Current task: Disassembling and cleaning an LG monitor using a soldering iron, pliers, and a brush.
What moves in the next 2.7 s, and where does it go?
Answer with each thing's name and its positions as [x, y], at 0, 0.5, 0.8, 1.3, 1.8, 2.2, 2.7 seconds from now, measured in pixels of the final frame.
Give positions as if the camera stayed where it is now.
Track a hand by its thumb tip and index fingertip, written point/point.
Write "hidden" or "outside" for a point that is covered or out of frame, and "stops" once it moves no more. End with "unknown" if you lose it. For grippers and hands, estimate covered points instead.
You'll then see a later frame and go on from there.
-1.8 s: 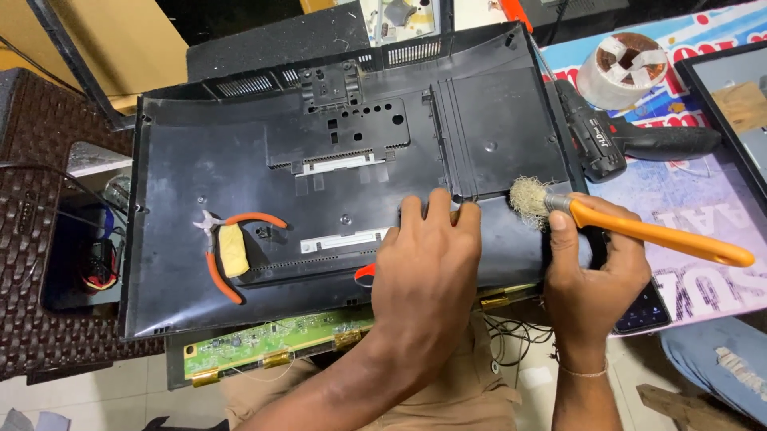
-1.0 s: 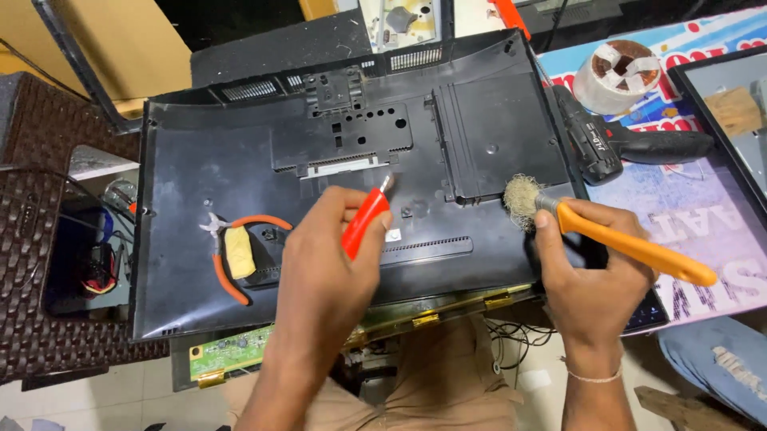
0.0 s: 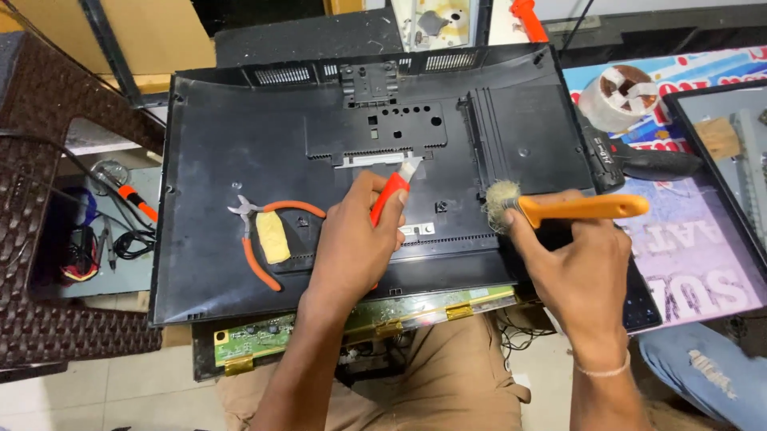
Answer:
orange-handled bristle brush: [563, 208] [582, 223] [608, 230] [576, 240] [669, 239] [670, 226] [619, 248]
right hand: [511, 213]/[553, 252] [523, 218]/[537, 208] [545, 215]/[565, 204] [527, 233]/[540, 219] [617, 225]/[639, 215] [617, 208]/[642, 202] [576, 231]/[579, 227]

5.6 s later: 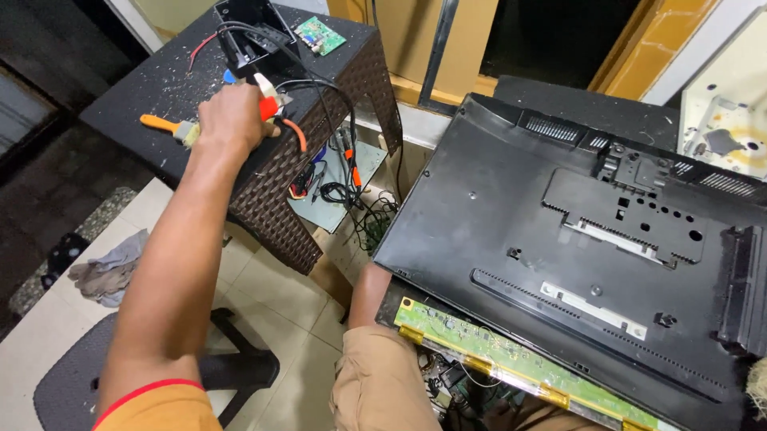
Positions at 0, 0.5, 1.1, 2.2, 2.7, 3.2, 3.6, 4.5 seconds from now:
red utility knife: [267, 108] [211, 86] [211, 123] [230, 127] stops
black LG monitor back cover: [605, 257] [605, 257] [605, 257] [613, 260] [590, 261] [595, 263] [614, 256] [650, 134]
left hand: [279, 135]/[253, 117] [237, 97]/[209, 73] [201, 112]/[195, 103] [393, 236]/[393, 234] [378, 241]/[381, 247] [386, 248]/[409, 220] [373, 203]/[404, 215] [376, 7]/[368, 7]

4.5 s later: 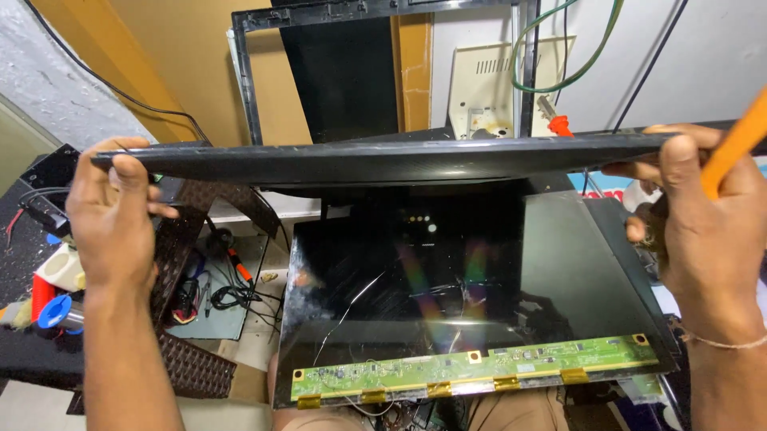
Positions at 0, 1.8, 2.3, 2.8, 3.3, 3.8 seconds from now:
orange-handled bristle brush: [713, 177] hidden [734, 97] [627, 86] [546, 133] [572, 105]
black LG monitor back cover: [401, 162] [376, 97] [382, 110] [389, 112] [391, 117] [413, 95]
left hand: [126, 159]/[139, 151] outside/[212, 20] [270, 59]/[235, 56] [275, 98]/[242, 98] [261, 118]/[259, 145] [284, 100]/[272, 124]

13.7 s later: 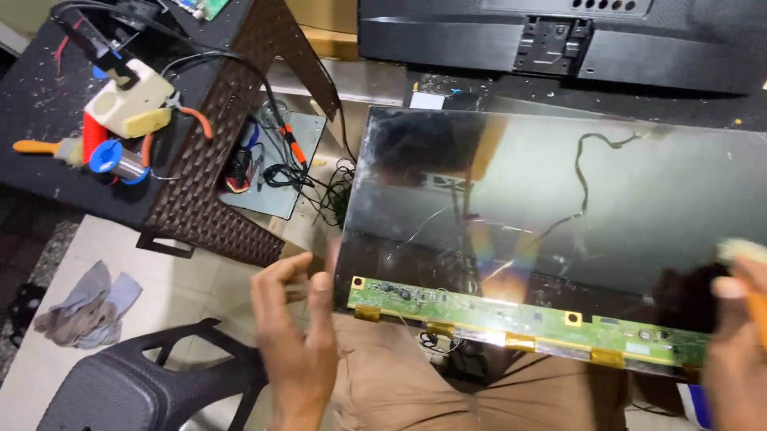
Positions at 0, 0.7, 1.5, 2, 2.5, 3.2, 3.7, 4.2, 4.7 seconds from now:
orange-handled bristle brush: [753, 293] [644, 312] [488, 339] [542, 263] outside [421, 110] outside [701, 146] [622, 177]
left hand: [320, 277]/[309, 260] [344, 285]/[340, 257] [465, 320]/[466, 264] [560, 252]/[561, 236] outside [411, 139]/[404, 125] outside [658, 128]/[662, 123] [598, 187]/[630, 151]

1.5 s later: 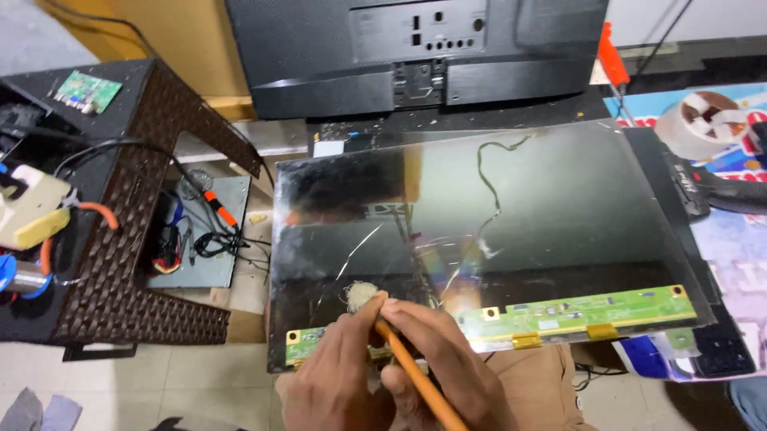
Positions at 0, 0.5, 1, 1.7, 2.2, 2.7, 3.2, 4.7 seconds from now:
orange-handled bristle brush: [405, 362] [448, 275] [612, 150] [318, 163] [629, 133] [557, 142] [499, 184] [287, 144]
left hand: [387, 348]/[380, 295] [458, 262]/[460, 247] [624, 163]/[611, 165] [316, 190]/[307, 179] [608, 147]/[604, 133] [523, 135]/[525, 130] [482, 196]/[499, 161] [286, 161]/[289, 151]
right hand: [387, 372]/[382, 314] [569, 282]/[583, 251] [551, 285]/[569, 239] [556, 275]/[567, 238] [562, 278]/[568, 242] [561, 272]/[567, 236] [556, 268]/[561, 237] [559, 266]/[566, 232]

